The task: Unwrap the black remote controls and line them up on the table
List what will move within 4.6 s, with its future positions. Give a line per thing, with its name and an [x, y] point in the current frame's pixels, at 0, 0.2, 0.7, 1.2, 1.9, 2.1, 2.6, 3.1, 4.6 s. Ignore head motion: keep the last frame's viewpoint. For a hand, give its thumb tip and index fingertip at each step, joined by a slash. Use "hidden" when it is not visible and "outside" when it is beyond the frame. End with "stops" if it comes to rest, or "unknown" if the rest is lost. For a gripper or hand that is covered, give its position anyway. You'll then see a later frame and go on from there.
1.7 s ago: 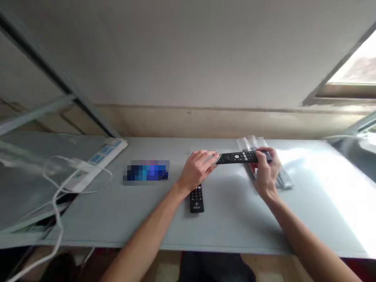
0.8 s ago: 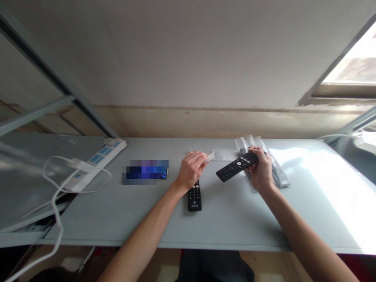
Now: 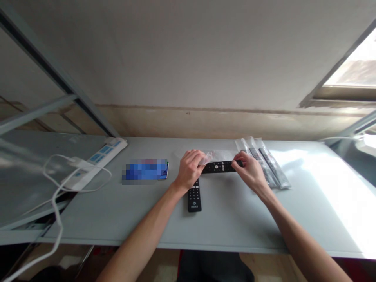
black remote control: [219, 167] [212, 170] [210, 171] stops
clear plastic sleeve: [193, 157] [194, 157] [197, 157] [195, 159] [196, 161] [196, 161] [199, 163] [205, 159] [196, 162]
left hand: [207, 159]/[207, 162] [207, 160]/[209, 160] [213, 163]/[215, 161] [218, 169]/[222, 163] [212, 165]/[216, 162] [214, 166]/[217, 160] [211, 166]/[217, 163] [195, 157]/[206, 146] [205, 166]/[211, 158]
right hand: [233, 161]/[234, 162] [230, 167]/[229, 169] [223, 167]/[216, 164] [214, 172]/[211, 173] [220, 168]/[221, 171] [218, 168]/[215, 166] [217, 173]/[222, 177] [226, 163]/[227, 166] [216, 174]/[214, 173]

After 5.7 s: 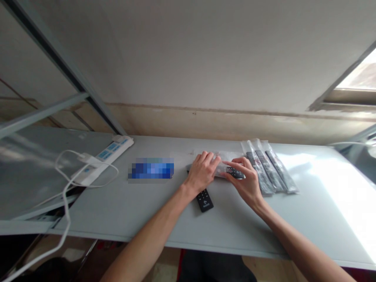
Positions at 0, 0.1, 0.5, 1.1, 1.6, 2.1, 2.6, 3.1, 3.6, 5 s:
black remote control: [219, 172] [219, 172] [219, 172] [219, 172] [219, 172] [242, 169] [254, 158] [250, 153] [245, 156] [206, 167]
clear plastic sleeve: [203, 164] [203, 164] [202, 164] [206, 160] [200, 159] [196, 157] [195, 156] [192, 156] [194, 157] [205, 169]
left hand: [215, 166]/[220, 161] [216, 167]/[220, 160] [217, 168]/[221, 164] [208, 162]/[217, 157] [210, 163]/[211, 159] [204, 155]/[207, 154] [203, 155]/[208, 152] [201, 155]/[207, 152] [210, 166]/[215, 157] [225, 172]/[222, 166]
right hand: [223, 171]/[224, 162] [225, 170]/[225, 161] [226, 168]/[223, 168] [231, 167]/[235, 149] [238, 181]/[231, 164] [250, 175]/[244, 166] [255, 162]/[252, 154] [256, 161]/[254, 154] [251, 160]/[249, 154] [226, 182]/[221, 173]

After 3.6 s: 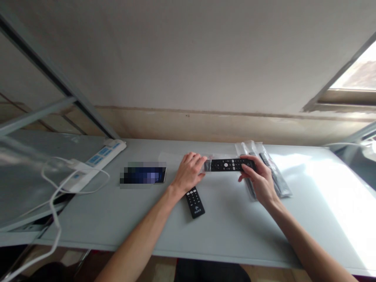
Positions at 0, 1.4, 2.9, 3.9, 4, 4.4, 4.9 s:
black remote control: [229, 165] [192, 175] [216, 170] [242, 184] [242, 183] [246, 183] [251, 183]
clear plastic sleeve: [186, 161] [195, 175] [218, 169] [240, 179] [240, 178] [244, 179] [250, 179]
left hand: [203, 170]/[207, 161] [216, 177]/[214, 171] [214, 178]/[217, 158] [206, 170]/[213, 163] [207, 172]/[214, 164] [207, 173]/[214, 167] [207, 174]/[212, 168]
right hand: [242, 164]/[241, 158] [216, 187]/[211, 178] [235, 167]/[231, 167] [231, 174]/[233, 153] [232, 173]/[234, 152] [238, 172]/[237, 151] [250, 179]/[236, 156]

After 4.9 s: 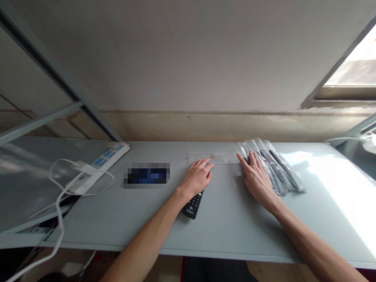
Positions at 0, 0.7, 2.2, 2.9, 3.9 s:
black remote control: [254, 179] [262, 182] stops
clear plastic sleeve: [253, 175] [260, 179] stops
clear plastic sleeve: [213, 159] [213, 159] [211, 153] [203, 156] [196, 164]
left hand: [210, 172]/[215, 166] [214, 179]/[217, 167] [207, 164]/[207, 164] [212, 163]/[210, 143] [215, 169]/[222, 158]
right hand: [253, 176]/[238, 153] [205, 186]/[194, 178] [223, 167]/[221, 152] [217, 175]/[208, 161] [215, 170]/[220, 181]

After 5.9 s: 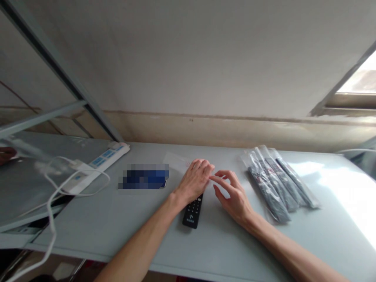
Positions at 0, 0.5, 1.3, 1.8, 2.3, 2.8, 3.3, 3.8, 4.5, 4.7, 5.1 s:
black remote control: [194, 202] [194, 202] [194, 202] [194, 202] [194, 202] [194, 202] [194, 202] [204, 200] [218, 186] [225, 183] [239, 183]
left hand: [209, 175]/[214, 172] [208, 169]/[210, 168] [211, 178]/[219, 172] [206, 173]/[214, 170] [209, 175]/[212, 175] [211, 178]/[217, 175] [207, 172]/[209, 172] [204, 169]/[207, 169] [203, 168]/[207, 167] [204, 168]/[207, 167] [204, 170]/[205, 171]
right hand: [219, 184]/[208, 177] [224, 180]/[215, 175] [217, 191]/[202, 182] [219, 192]/[203, 179] [219, 191]/[204, 181] [217, 194]/[200, 183] [217, 200]/[203, 202] [206, 201]/[203, 200] [222, 195]/[217, 182] [229, 184]/[231, 177] [259, 171]/[258, 174]

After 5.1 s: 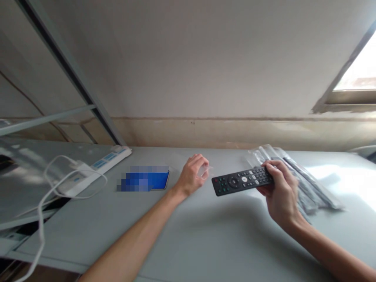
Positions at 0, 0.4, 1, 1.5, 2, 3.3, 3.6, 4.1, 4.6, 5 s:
black remote control: [244, 180] [246, 173] [245, 176] [243, 174] [219, 183] [213, 180] [223, 189] [238, 188] [248, 184] [252, 184]
clear plastic sleeve: [192, 168] [192, 169] [192, 168] [191, 170] [192, 172] [216, 179] [225, 185] [237, 183] [246, 179] [250, 180]
left hand: [206, 168]/[208, 169] [208, 170]/[212, 170] [208, 170]/[210, 171] [209, 170]/[211, 170] [214, 179]/[219, 179] [223, 184]/[225, 161] [227, 188]/[230, 166] [229, 188]/[230, 193] [216, 177]/[216, 161] [211, 173]/[215, 163]
right hand: [266, 164]/[264, 168] [268, 162]/[267, 167] [265, 163]/[266, 167] [262, 165]/[263, 168] [234, 184]/[231, 180] [246, 171]/[237, 174] [246, 167]/[249, 155] [232, 188]/[222, 178] [235, 174]/[237, 186] [211, 175]/[207, 159]

